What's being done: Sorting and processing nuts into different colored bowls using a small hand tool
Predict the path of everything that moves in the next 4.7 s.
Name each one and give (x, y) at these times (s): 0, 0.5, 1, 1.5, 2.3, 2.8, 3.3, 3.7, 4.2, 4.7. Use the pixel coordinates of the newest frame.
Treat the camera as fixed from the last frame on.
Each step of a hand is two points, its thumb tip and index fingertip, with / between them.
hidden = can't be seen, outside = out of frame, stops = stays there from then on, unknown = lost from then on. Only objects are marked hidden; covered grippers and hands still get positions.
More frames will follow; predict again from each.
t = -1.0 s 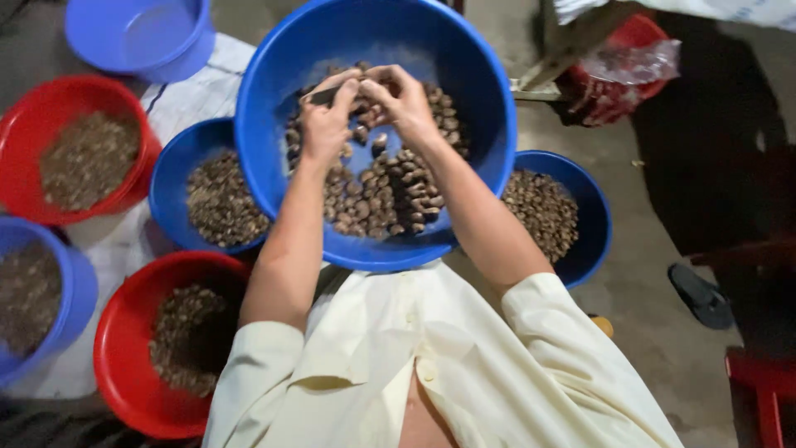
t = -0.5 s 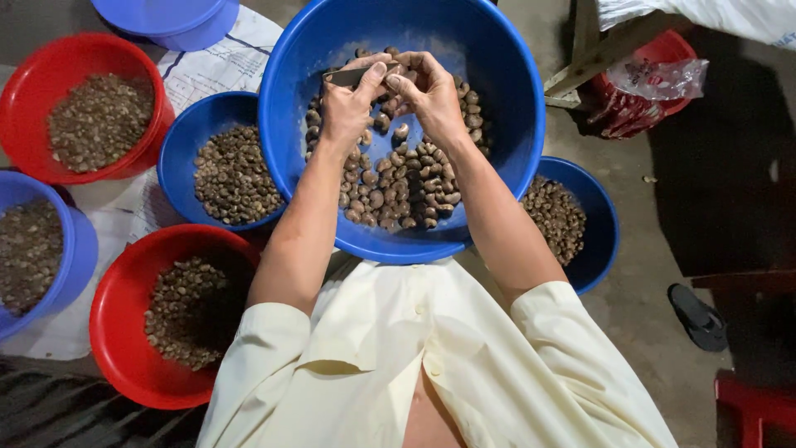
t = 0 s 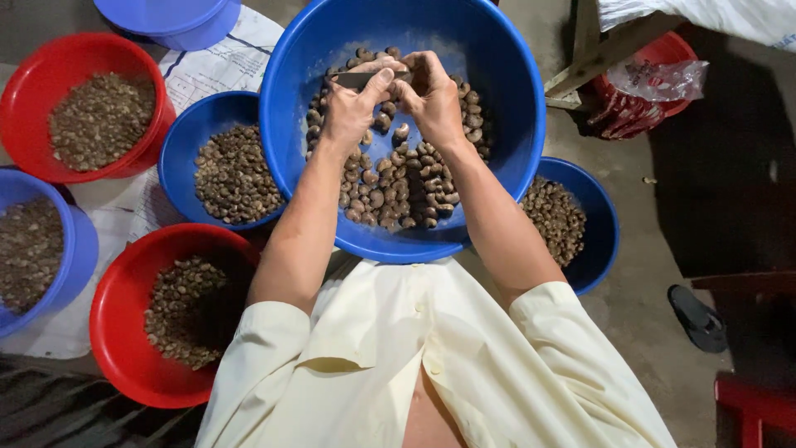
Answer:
left hand: (390, 70)/(400, 67) (389, 73)/(396, 65) (388, 72)/(394, 65) (389, 73)/(393, 68) (386, 72)/(392, 64) (389, 73)/(396, 67) (387, 67)/(394, 60) (385, 65)/(392, 57) (377, 64)/(383, 56) (381, 66)/(386, 61)
right hand: (387, 80)/(402, 68) (386, 84)/(410, 75) (389, 86)/(401, 73) (393, 88)/(400, 76) (394, 88)/(403, 83) (395, 86)/(404, 82) (397, 73)/(389, 84) (404, 66)/(390, 79) (514, 92)/(513, 77) (552, 193)/(547, 198)

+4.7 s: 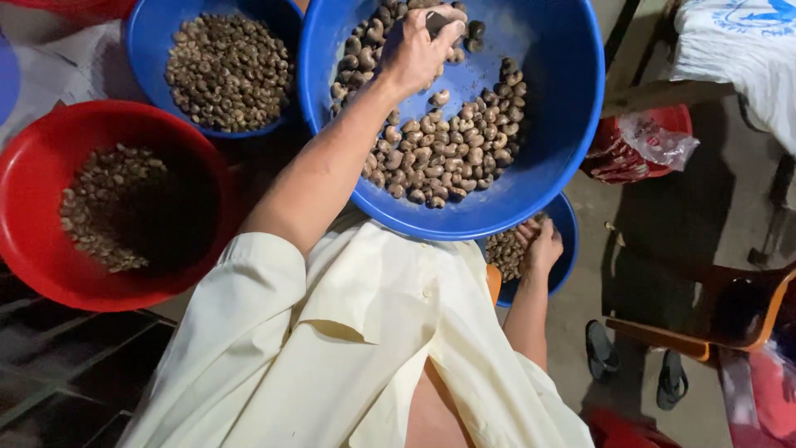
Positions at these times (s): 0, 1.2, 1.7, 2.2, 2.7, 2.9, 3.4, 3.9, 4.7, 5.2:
left hand: (459, 24)/(465, 21) (463, 38)/(467, 28) (472, 34)/(478, 28) (473, 26)/(477, 19) (474, 25)/(482, 19) (480, 27)/(489, 22) (481, 26)/(488, 21) (477, 31)/(483, 28) stops
right hand: (552, 215)/(544, 217) (456, 78)/(463, 81) (481, 44)/(474, 38) (480, 39)/(475, 36) (486, 40)/(481, 32) (490, 40)/(483, 33) (490, 38)/(484, 35) (495, 36)/(488, 30) (471, 44)/(478, 32) (476, 43)/(482, 34)

